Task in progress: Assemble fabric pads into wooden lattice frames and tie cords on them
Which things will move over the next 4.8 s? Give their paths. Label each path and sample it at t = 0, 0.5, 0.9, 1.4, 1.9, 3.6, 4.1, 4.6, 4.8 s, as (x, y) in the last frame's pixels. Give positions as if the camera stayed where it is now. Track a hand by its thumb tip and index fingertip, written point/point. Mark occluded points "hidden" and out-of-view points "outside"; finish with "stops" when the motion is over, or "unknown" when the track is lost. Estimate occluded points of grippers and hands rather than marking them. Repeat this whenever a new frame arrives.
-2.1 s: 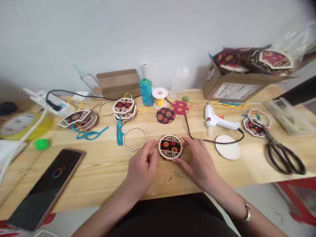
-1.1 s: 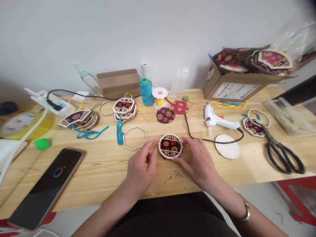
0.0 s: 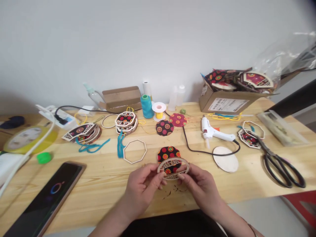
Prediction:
round wooden lattice frame: (173, 169) (169, 164) (173, 170) (172, 171) (173, 171) (162, 156) (156, 151) (150, 148) (153, 149)
octagonal lattice frame with floral fabric: (249, 138) (249, 138) (249, 138) (249, 138) (249, 138) (245, 135) (242, 132) (258, 125) (267, 120)
red floral fabric piece: (178, 120) (178, 120) (178, 120) (176, 119) (173, 120) (219, 123) stops
dark floral fabric piece: (164, 128) (164, 128) (164, 128) (164, 128) (165, 126) (209, 115) stops
left hand: (163, 174)/(166, 173) (158, 167)/(161, 165) (160, 175)/(165, 171) (159, 176)/(165, 170) (160, 176)/(164, 170) (155, 164)/(156, 161) (148, 159)/(151, 159) (143, 158)/(145, 156) (146, 158)/(148, 157)
right hand: (180, 174)/(176, 177) (181, 170)/(176, 175) (185, 128)/(184, 128) (179, 118)/(178, 120) (173, 125)/(175, 124) (244, 140)/(247, 147) (239, 134)/(243, 139) (253, 124)/(248, 123) (260, 117)/(264, 110)

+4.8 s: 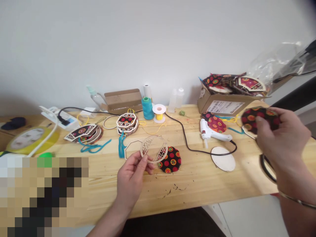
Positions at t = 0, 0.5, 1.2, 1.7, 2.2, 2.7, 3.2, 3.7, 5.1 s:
round wooden lattice frame: (154, 149) (157, 157) (144, 145) (145, 145) (145, 145) (146, 145) (146, 146) (147, 146) (154, 151)
octagonal lattice frame with floral fabric: (260, 121) (173, 159) (175, 149) (170, 157) (169, 160) (169, 160) (169, 160) (169, 160) (174, 152)
left hand: (147, 158)/(149, 157) (157, 162)/(159, 164) (140, 154)/(140, 151) (140, 154)/(140, 151) (141, 154)/(140, 152) (142, 154)/(141, 152) (142, 154)/(142, 152) (142, 155)/(142, 153) (148, 157)/(151, 154)
right hand: (254, 118)/(257, 112) (175, 152)/(174, 147) (186, 151)/(182, 148) (184, 168)/(174, 161) (181, 172)/(172, 164) (180, 167)/(179, 153) (167, 172)/(173, 146) (167, 171)/(173, 146) (172, 166)/(184, 141)

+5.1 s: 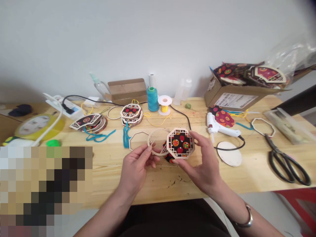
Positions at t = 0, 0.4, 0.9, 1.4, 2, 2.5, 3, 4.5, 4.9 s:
round wooden lattice frame: (159, 142) (160, 153) (160, 153) (162, 147) (161, 143) (160, 148) (161, 148) (164, 153) (157, 141)
octagonal lattice frame with floral fabric: (180, 144) (172, 148) (172, 148) (169, 150) (167, 151) (166, 153) (167, 153) (177, 147) (200, 143)
left hand: (153, 147)/(155, 145) (161, 153)/(165, 153) (161, 154)/(166, 155) (158, 154)/(166, 153) (160, 162)/(164, 150) (155, 154)/(162, 145) (158, 158)/(162, 139) (161, 150)/(163, 141) (151, 141)/(148, 134)
right hand: (177, 158)/(191, 133) (170, 163)/(178, 139) (170, 163)/(179, 140) (166, 166)/(175, 140) (165, 168)/(174, 141) (165, 171)/(172, 144) (165, 169)/(173, 141) (178, 155)/(186, 136) (206, 144)/(209, 132)

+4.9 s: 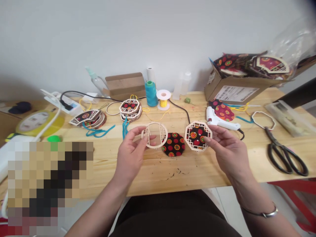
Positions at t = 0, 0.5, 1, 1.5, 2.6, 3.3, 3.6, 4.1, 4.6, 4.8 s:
round wooden lattice frame: (155, 135) (159, 120) stops
octagonal lattice frame with floral fabric: (198, 136) (191, 146) (178, 147) (176, 147) (176, 149) (181, 145) (177, 147) (166, 141) (151, 130) (151, 130)
left hand: (149, 135)/(146, 128) (154, 122)/(156, 112) (168, 141)/(168, 135) (168, 141)/(168, 137) (165, 142)/(168, 135) (167, 144)/(169, 137) (168, 143)/(171, 137) (157, 136)/(160, 131) (141, 129)/(140, 126) (141, 130)/(139, 127)
right hand: (205, 137)/(208, 126) (198, 144)/(197, 136) (188, 147)/(185, 137) (186, 144)/(183, 137) (193, 160)/(182, 156) (189, 149)/(187, 150) (185, 148)/(182, 150) (189, 145)/(185, 145) (188, 148)/(182, 143) (186, 149)/(180, 143)

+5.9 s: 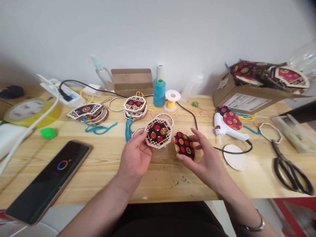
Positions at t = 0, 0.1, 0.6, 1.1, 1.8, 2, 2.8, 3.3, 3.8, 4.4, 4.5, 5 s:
octagonal lattice frame with floral fabric: (159, 133) (159, 134) (160, 134) (160, 135) (171, 144) (174, 146) (184, 148) (175, 150) (171, 153) (172, 153) (172, 153) (172, 161)
black floral fabric pad: (184, 146) (188, 141) (192, 147) (180, 151) (179, 159) (186, 147) stops
left hand: (148, 131)/(148, 128) (148, 131)/(149, 128) (150, 132)/(150, 129) (150, 132)/(150, 129) (163, 138)/(165, 133) (166, 140)/(169, 135) (171, 145)/(178, 138) (171, 151)/(179, 137) (161, 136)/(180, 141) (164, 138)/(180, 142) (164, 138)/(180, 143) (167, 140)/(186, 150)
right hand: (180, 154)/(190, 130) (191, 150)/(192, 130) (198, 150)/(191, 133) (174, 160)/(185, 136) (169, 176)/(176, 143) (193, 155)/(191, 141) (193, 159)/(191, 153) (178, 170)/(177, 161) (189, 150)/(186, 141) (174, 167)/(172, 161) (174, 167)/(172, 162) (180, 159)/(172, 145)

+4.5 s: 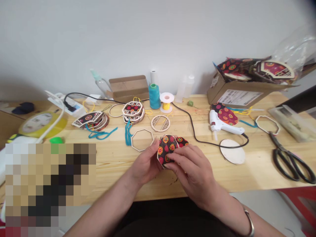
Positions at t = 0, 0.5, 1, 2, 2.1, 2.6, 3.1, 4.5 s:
octagonal lattice frame with floral fabric: (167, 151) (167, 158) (165, 154) (163, 153) (162, 153) (163, 154) (168, 147) (176, 149)
left hand: (159, 138)/(175, 141) (161, 139)/(180, 147) (157, 136)/(179, 143) (157, 137)/(175, 135) (157, 137)/(175, 135) (158, 136)/(175, 137) (158, 135)/(171, 136) (170, 145)/(173, 138)
right hand: (169, 163)/(167, 158) (174, 155)/(166, 143) (174, 159)/(171, 149) (169, 172)/(166, 173) (169, 172)/(166, 173) (169, 169)/(166, 171) (174, 164)/(171, 155) (183, 145)/(181, 148)

